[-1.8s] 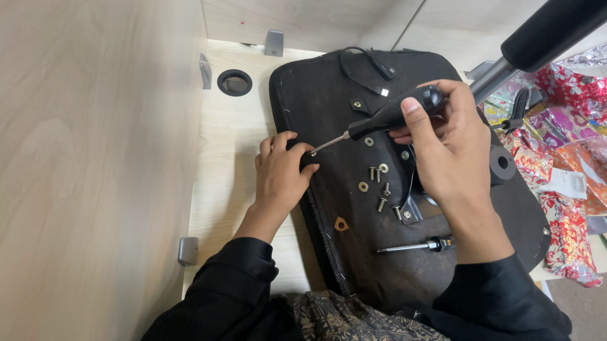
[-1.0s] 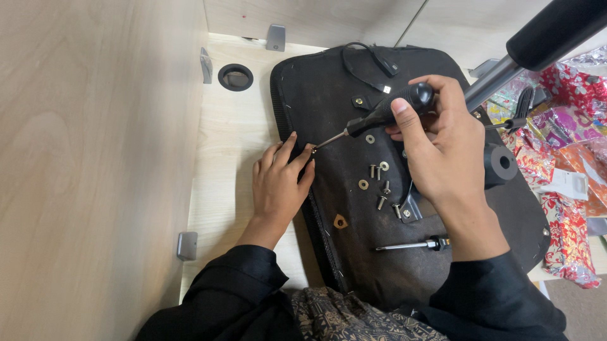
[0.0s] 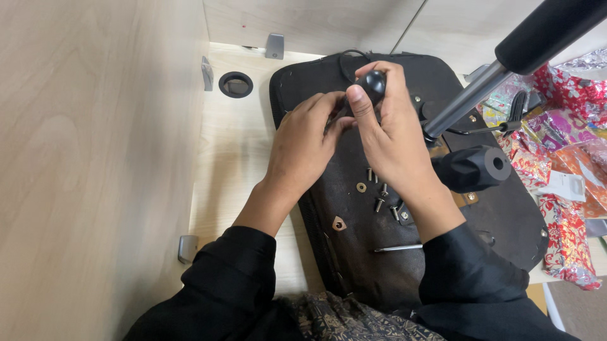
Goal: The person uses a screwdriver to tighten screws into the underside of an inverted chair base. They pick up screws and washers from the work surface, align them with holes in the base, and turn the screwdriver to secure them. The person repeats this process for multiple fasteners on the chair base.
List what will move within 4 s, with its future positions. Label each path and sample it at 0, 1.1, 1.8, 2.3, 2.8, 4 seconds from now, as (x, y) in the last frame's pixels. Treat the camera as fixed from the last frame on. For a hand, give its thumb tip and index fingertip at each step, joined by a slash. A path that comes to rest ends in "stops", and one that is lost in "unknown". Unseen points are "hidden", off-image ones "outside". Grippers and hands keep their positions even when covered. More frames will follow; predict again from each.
black-handled screwdriver: (349, 104) (357, 100) (354, 89) (354, 105) (356, 124) (335, 107)
left hand: (351, 117)/(345, 98) (365, 129)/(350, 101) (346, 117)/(341, 104) (348, 126)/(339, 107) (343, 148)/(331, 131) (337, 128)/(329, 106)
right hand: (353, 91)/(364, 74) (363, 65)/(347, 56) (348, 90)/(347, 73) (335, 100)/(334, 89) (339, 144)/(345, 140) (334, 130)/(343, 66)

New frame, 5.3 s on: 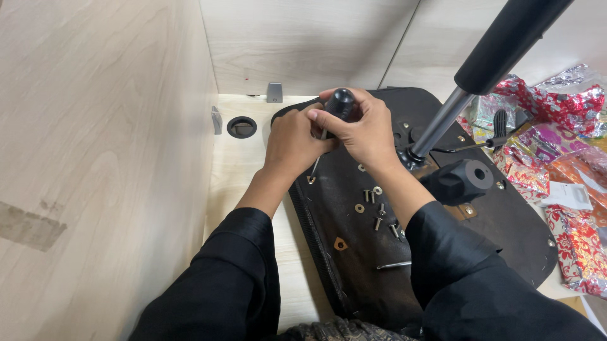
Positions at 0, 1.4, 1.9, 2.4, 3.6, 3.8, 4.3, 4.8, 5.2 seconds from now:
black-handled screwdriver: (334, 112) (318, 121) (323, 111) (330, 119) (336, 122) (339, 120) (338, 117) (345, 115) (337, 112)
left hand: (338, 142)/(325, 132) (325, 150)/(321, 145) (326, 140)/(315, 140) (336, 147)/(327, 140) (338, 142)/(333, 133) (343, 134)/(334, 148) (337, 124)/(332, 140) (341, 139)/(330, 149) (345, 132)/(333, 114)
right hand: (310, 114)/(321, 99) (311, 124)/(298, 108) (296, 115)/(317, 99) (324, 127)/(312, 99) (347, 120)/(331, 107) (347, 120)/(330, 108) (331, 120)/(341, 102) (334, 115)/(342, 102) (335, 119)/(340, 109)

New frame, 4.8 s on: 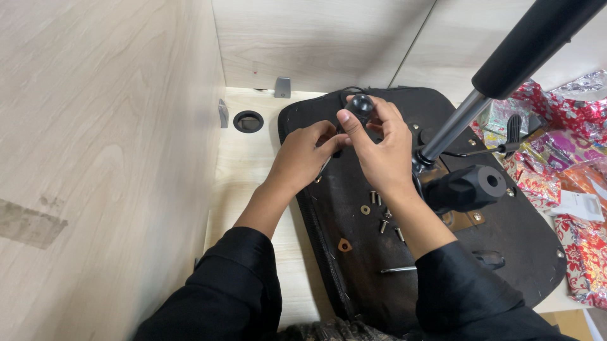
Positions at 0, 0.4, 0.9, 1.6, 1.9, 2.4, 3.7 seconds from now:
left hand: (348, 138)/(336, 148) (352, 132)/(340, 112) (349, 135)/(338, 124) (352, 140)/(344, 104) (361, 141)/(348, 130) (357, 139)/(344, 124) (358, 142)/(341, 132)
right hand: (342, 114)/(351, 100) (343, 118)/(348, 107) (332, 117)/(356, 116) (339, 119)/(348, 100) (335, 118)/(369, 109) (348, 120)/(347, 95) (337, 117)/(344, 87)

